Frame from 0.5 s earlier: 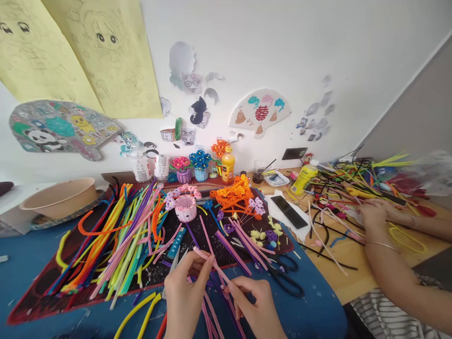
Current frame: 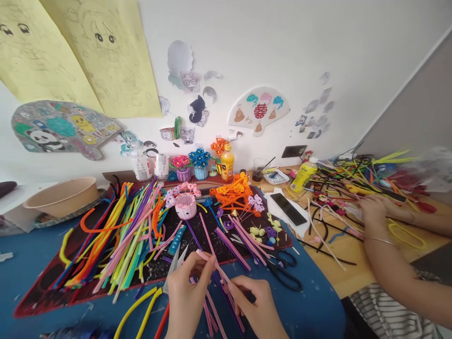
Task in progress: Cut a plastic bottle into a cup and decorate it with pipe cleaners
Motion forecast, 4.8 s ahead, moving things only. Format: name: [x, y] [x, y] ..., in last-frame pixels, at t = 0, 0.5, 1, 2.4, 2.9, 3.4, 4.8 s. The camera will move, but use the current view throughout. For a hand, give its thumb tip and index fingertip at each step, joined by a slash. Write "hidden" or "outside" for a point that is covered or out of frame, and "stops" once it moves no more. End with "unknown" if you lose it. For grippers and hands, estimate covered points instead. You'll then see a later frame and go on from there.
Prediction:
bunch of pink and purple pipe cleaners: [217, 267] [217, 271] [218, 269] [221, 269] [218, 266] [212, 271] [218, 277]
left hand: [215, 259]/[214, 267] [223, 270]/[223, 277] [203, 268]/[201, 270] [202, 284]/[199, 297] [201, 288]/[200, 296] [209, 281]/[213, 287] [208, 270]/[207, 280]
right hand: [226, 280]/[223, 299] [226, 280]/[222, 297] [238, 274]/[231, 280] [229, 274]/[232, 275] [226, 279]/[222, 284] [222, 284]/[217, 286] [229, 278]/[221, 294]

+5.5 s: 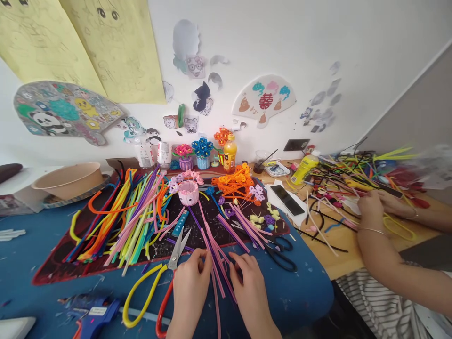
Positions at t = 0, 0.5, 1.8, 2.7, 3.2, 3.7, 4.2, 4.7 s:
bunch of pink and purple pipe cleaners: [218, 258] [222, 263] [221, 261] [225, 267] [229, 264] [232, 263] [232, 262] [230, 260]
left hand: [208, 253]/[210, 264] [212, 266]/[213, 277] [215, 264]/[212, 277] [214, 276]/[214, 289] [226, 258]/[226, 272] [230, 256]/[230, 268] stops
right hand: [235, 262]/[227, 255] [238, 268]/[235, 274] [230, 278]/[227, 282] [232, 274]/[229, 276] [235, 268]/[236, 275] stops

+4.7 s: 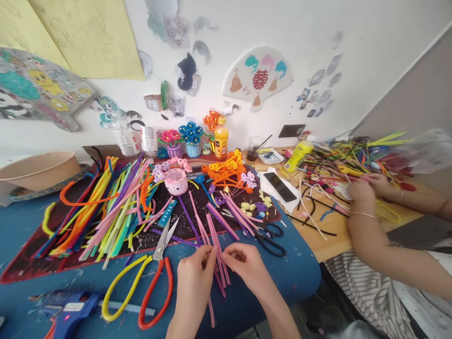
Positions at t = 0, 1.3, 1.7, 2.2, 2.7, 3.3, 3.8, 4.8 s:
bunch of pink and purple pipe cleaners: [217, 250] [205, 243] [207, 247] [207, 241] [213, 244] [206, 242] [202, 243] [197, 254]
left hand: [216, 247]/[218, 258] [185, 263]/[186, 276] [185, 262]/[185, 276] [187, 262]/[186, 274] [192, 248]/[192, 258] [201, 248]/[203, 254] [203, 255]/[205, 262] [208, 257]/[210, 265]
right hand: [221, 255]/[223, 262] [211, 257]/[207, 265] [212, 255]/[213, 264] [212, 254]/[209, 260] [213, 251]/[214, 259] [209, 269]/[205, 272] [205, 263]/[202, 280] [205, 262]/[202, 285]

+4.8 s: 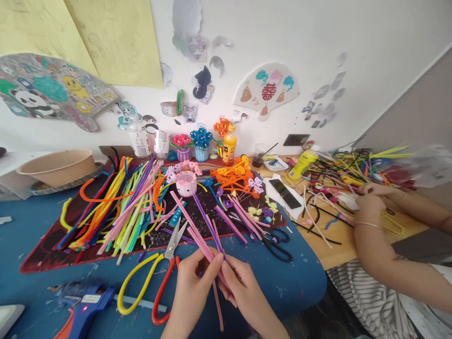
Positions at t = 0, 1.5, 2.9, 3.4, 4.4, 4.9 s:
left hand: [223, 255]/[223, 263] [212, 249]/[205, 276] [218, 250]/[215, 273] [219, 252]/[216, 273] [221, 250]/[217, 271] [221, 249]/[215, 269]
right hand: [220, 259]/[215, 282] [224, 268]/[221, 296] [223, 269]/[223, 295] [223, 270]/[221, 293] [225, 267]/[220, 275] [227, 262]/[227, 284]

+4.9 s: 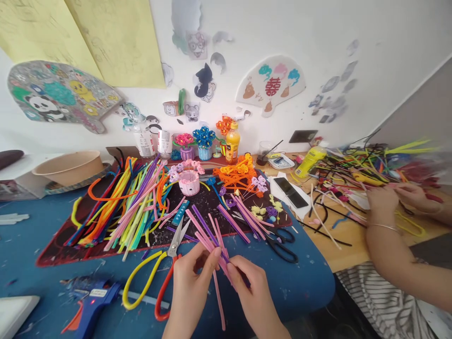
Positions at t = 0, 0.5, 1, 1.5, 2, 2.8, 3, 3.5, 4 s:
bunch of pink and purple pipe cleaners: [215, 248] [208, 248] [207, 250] [205, 251] [204, 252] [204, 251] [205, 250] [210, 237] [213, 233]
left hand: [221, 249]/[216, 268] [211, 243]/[205, 265] [205, 240]/[202, 257] [204, 238]/[198, 258] [200, 237]/[194, 257] [199, 233]/[194, 252] [199, 233]/[193, 253] [203, 215]/[199, 230] [204, 210]/[201, 223]
right hand: [228, 262]/[229, 284] [224, 267]/[231, 290] [224, 268]/[232, 291] [225, 271]/[229, 293] [225, 273]/[228, 294] [225, 276]/[229, 299] [224, 275]/[229, 298] [232, 263]/[226, 283] [230, 265]/[221, 285]

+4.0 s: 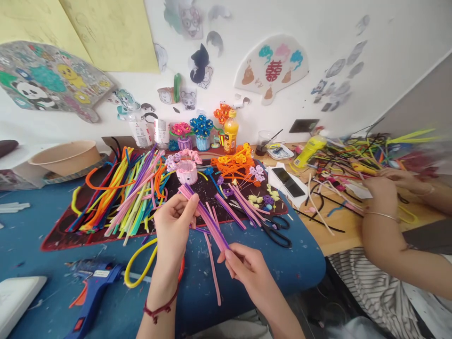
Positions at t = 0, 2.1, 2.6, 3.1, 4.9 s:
scissors with yellow and red handles: [151, 252] [167, 237] [177, 249] [187, 262] [180, 244]
bunch of pink and purple pipe cleaners: [208, 219] [231, 216] [227, 211] [212, 217] [231, 206]
left hand: [199, 197]/[196, 210] [163, 258]/[154, 261] unknown
right hand: [224, 248]/[216, 266] [239, 233]/[234, 254] [235, 225]/[231, 245] [220, 229]/[219, 251] [233, 211]/[225, 217]

